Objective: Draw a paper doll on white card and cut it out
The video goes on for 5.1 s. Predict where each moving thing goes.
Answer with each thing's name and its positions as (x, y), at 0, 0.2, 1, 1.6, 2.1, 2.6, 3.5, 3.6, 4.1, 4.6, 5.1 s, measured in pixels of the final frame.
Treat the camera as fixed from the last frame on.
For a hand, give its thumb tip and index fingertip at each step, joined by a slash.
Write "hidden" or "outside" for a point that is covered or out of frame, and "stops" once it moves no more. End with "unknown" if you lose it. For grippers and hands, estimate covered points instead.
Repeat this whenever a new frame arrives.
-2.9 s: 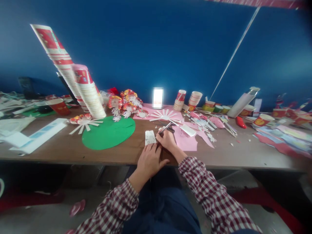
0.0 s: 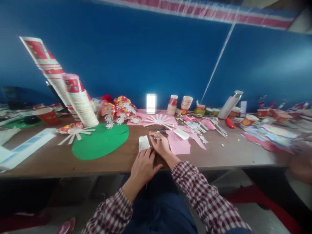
pen: (156, 137) (155, 143) (154, 157) (156, 149) (159, 149) (159, 152) (159, 152) (159, 152) (159, 152) (159, 152) hidden
black-handled scissors: (164, 133) (164, 133) (164, 133) (164, 133) (164, 133) (164, 133) (164, 133) (164, 133) (165, 135) (159, 143) (158, 145)
left hand: (161, 164)/(157, 151) (160, 163)/(157, 151) (151, 179)/(153, 164) (147, 185)/(151, 169) (149, 184)/(151, 169) (147, 183)/(150, 168) (149, 185)/(150, 169) (149, 185)/(150, 169) (148, 184)/(150, 169) (140, 143)/(137, 140) (148, 144)/(139, 137)
right hand: (152, 137)/(149, 135) (152, 139)/(148, 135) (155, 147)/(147, 140) (158, 146)/(151, 144) (158, 145)/(153, 143) (163, 134)/(164, 130) unknown

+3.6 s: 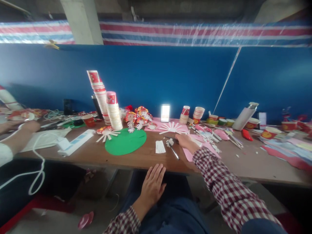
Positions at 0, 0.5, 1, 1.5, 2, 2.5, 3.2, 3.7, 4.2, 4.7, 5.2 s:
white card piece: (160, 147) (160, 147) (160, 146) (161, 146) (159, 146) (156, 143) (156, 132) (156, 130) (161, 134) (166, 143) (166, 141)
black-handled scissors: (176, 141) (178, 141) (173, 147) (172, 148) (172, 148) (173, 148) (178, 136) (173, 139) (180, 130) (157, 121) (157, 120)
cut-out paper doll: (170, 142) (170, 142) (170, 142) (170, 142) (170, 142) (170, 142) (170, 142) (170, 142) (171, 132) (153, 125) (152, 127)
left hand: (164, 182)/(165, 168) (163, 181)/(166, 167) (156, 145)/(154, 143) (163, 147)/(155, 141) (161, 142)/(157, 141) (158, 139)/(156, 138) (159, 132)/(157, 132) (159, 130)/(158, 130) (162, 133)/(163, 133) (165, 142)/(168, 143) (165, 140)/(168, 141)
right hand: (176, 141)/(176, 137) (176, 140)/(175, 137) (174, 151)/(172, 148) (173, 152)/(174, 149) (173, 152)/(174, 149) (175, 152)/(175, 149) (179, 139)/(180, 135) (173, 141)/(172, 136) (175, 131)/(177, 128) (158, 124)/(155, 122) (156, 122)/(154, 119)

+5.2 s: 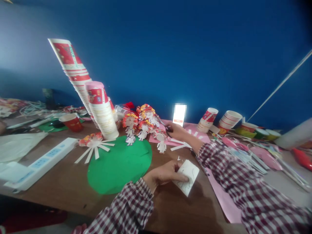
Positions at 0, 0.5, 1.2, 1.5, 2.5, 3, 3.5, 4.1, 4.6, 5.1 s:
white card piece: (187, 177) (183, 167) (177, 147) (177, 148) (196, 175) (176, 146) (173, 145) (168, 142) stops
black-handled scissors: (168, 128) (200, 149) (195, 153) (193, 153) (202, 151) (194, 153) (187, 159) (184, 165) stops
cut-out paper doll: (161, 142) (165, 137) stops
left hand: (189, 183)/(192, 177) (186, 171)/(187, 164) (182, 148)/(179, 144) (181, 149)/(178, 145) (199, 180)/(202, 176) (181, 148)/(177, 143) (179, 146)/(175, 143) (172, 142)/(169, 139) (173, 143)/(170, 141) (174, 144)/(172, 142)
right hand: (167, 132)/(164, 128) (193, 152)/(197, 144) (189, 157)/(192, 152) (186, 158)/(190, 151) (198, 149)/(199, 149) (189, 155)/(190, 152) (183, 160)/(182, 156) (179, 167)/(178, 160) stops

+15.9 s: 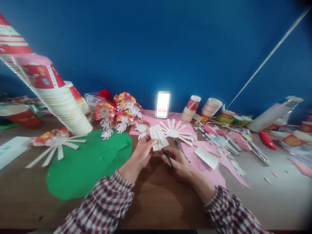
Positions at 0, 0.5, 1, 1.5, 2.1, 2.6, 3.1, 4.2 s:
white card piece: (158, 137) (158, 138) (158, 138) (158, 138) (157, 137) (151, 134) stops
left hand: (161, 140)/(159, 135) (160, 139)/(159, 136) (160, 139)/(160, 137) (160, 139)/(159, 137) (158, 139)/(158, 136) (154, 136)/(150, 136) (157, 138)/(153, 133) (157, 138)/(154, 130)

